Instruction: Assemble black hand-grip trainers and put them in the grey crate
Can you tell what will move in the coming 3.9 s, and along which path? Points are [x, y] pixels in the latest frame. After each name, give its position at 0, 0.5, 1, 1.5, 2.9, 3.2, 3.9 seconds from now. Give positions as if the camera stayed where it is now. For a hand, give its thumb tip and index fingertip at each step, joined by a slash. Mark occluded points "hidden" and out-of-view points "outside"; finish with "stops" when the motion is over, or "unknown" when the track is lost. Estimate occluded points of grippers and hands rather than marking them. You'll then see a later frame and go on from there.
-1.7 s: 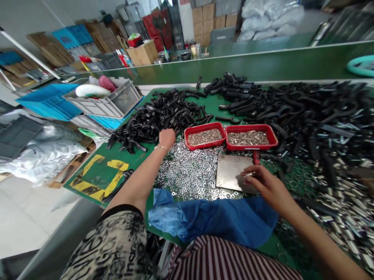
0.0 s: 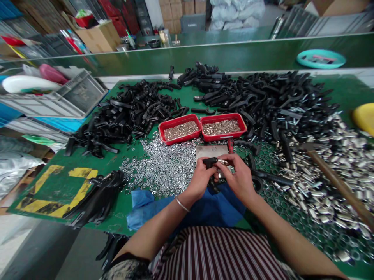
black plastic grip lever: [210, 162] [208, 183] [204, 153] [213, 156] [214, 162] stops
silver metal spring sleeve: [223, 162] [216, 161] [200, 145] [211, 146] [206, 143] [207, 143] [213, 145]
thin metal bolt: hidden hidden hidden hidden hidden [245, 142] [227, 156]
left hand: [219, 168]/[210, 160] [218, 166]/[216, 169] [207, 145]/[208, 148] [216, 147]/[215, 151] [213, 144]/[213, 147] [215, 144]/[216, 148] [221, 147]/[222, 151]
right hand: [219, 163]/[221, 160] [216, 154]/[215, 159] [216, 149]/[215, 148] [218, 158]/[222, 156] [273, 140]/[271, 138] [258, 143]/[255, 139] [229, 164]/[225, 156]

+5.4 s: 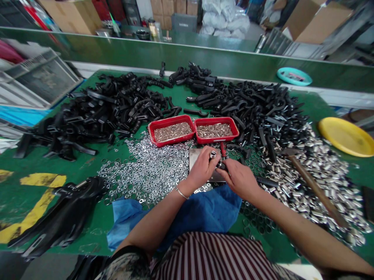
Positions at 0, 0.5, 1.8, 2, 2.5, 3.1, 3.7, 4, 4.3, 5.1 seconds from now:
black plastic grip lever: [219, 164] [218, 174] [205, 166] [207, 166] [208, 169] [209, 168] [215, 178] [218, 177] [220, 176] [219, 186]
silver metal spring sleeve: [213, 155] [218, 160] [217, 163] [217, 163] [217, 163] [218, 166] [232, 174] [233, 171] [233, 169] [222, 160]
wooden-handled hammer: [314, 186] [314, 186] [322, 180] [293, 186] [246, 173] [246, 161] [262, 170] stops
black hooked grip handle: hidden hidden hidden hidden hidden hidden hidden hidden [194, 112] [204, 179]
left hand: [219, 155]/[219, 157] [223, 161]/[222, 163] [209, 143]/[209, 143] [209, 154]/[207, 156] [213, 166]/[208, 159] [217, 176]/[209, 154] [195, 110]/[199, 111] [195, 100]/[197, 97] [199, 104]/[198, 101] [213, 157]/[216, 166]
right hand: [217, 170]/[220, 172] [224, 170]/[216, 188] [307, 162]/[307, 167] [287, 170]/[280, 171] [247, 176]/[242, 173] [244, 161]/[242, 156] [230, 178]/[228, 170] unknown

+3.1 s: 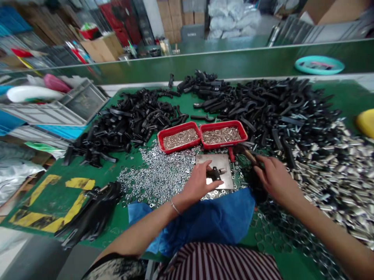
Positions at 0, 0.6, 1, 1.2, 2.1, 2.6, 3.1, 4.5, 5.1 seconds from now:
black plastic grip lever: [214, 173] [219, 184] [223, 183] [226, 182] [225, 192] [223, 191] [225, 205] [212, 180] [212, 180]
silver metal spring sleeve: [223, 171] [237, 180] [239, 176] [240, 175] [226, 165] [225, 167] hidden hidden hidden
wooden-handled hammer: [257, 166] [276, 175] stops
black hooked grip handle: hidden hidden hidden [201, 116] [210, 184] [214, 181] [217, 191] [205, 171] [209, 171]
left hand: [222, 182]/[213, 159] [199, 115]/[203, 116] [200, 104]/[203, 101] [204, 108]/[204, 105] [215, 163]/[220, 172] [217, 167]/[218, 168] [227, 194]/[222, 183] [213, 128]/[213, 127] [214, 162]/[212, 165]
right hand: [251, 167]/[250, 161] [234, 184]/[231, 176] unknown

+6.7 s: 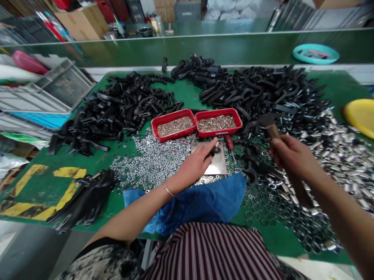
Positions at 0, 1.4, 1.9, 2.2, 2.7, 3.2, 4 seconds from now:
black hooked grip handle: [213, 152] [214, 165] [212, 167] [213, 169] [212, 164] stops
red-handled screwdriver: [230, 148] [217, 140] [211, 146] [204, 143] [243, 131] [248, 131] [248, 131]
left hand: [210, 159]/[215, 143] [207, 158]/[206, 148] [206, 160]/[205, 149] [206, 161]/[204, 152] [207, 163]/[205, 151] [166, 124]/[163, 128] [178, 137]/[179, 137]
right hand: [271, 142]/[270, 149] [216, 140]/[219, 140] [206, 148]/[209, 145] [201, 146]/[204, 142] [237, 130]/[241, 135] [181, 125]/[185, 126] [201, 125]/[203, 125]

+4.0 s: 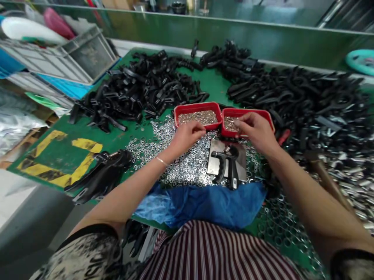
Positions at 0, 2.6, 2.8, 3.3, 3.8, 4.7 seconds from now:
wooden-handled hammer: [333, 187] [371, 183] [284, 177] [269, 171] [281, 183] [281, 185]
left hand: [203, 132]/[204, 132] [199, 120]/[199, 121] [193, 119]/[192, 122] [207, 121]/[209, 122] [231, 143]/[230, 145] [232, 147]/[228, 148]
right hand: [233, 123]/[234, 124] [325, 172]/[326, 168] [280, 179]/[275, 178] [255, 169]/[256, 174] [268, 168]/[261, 173] [265, 168]/[258, 175]

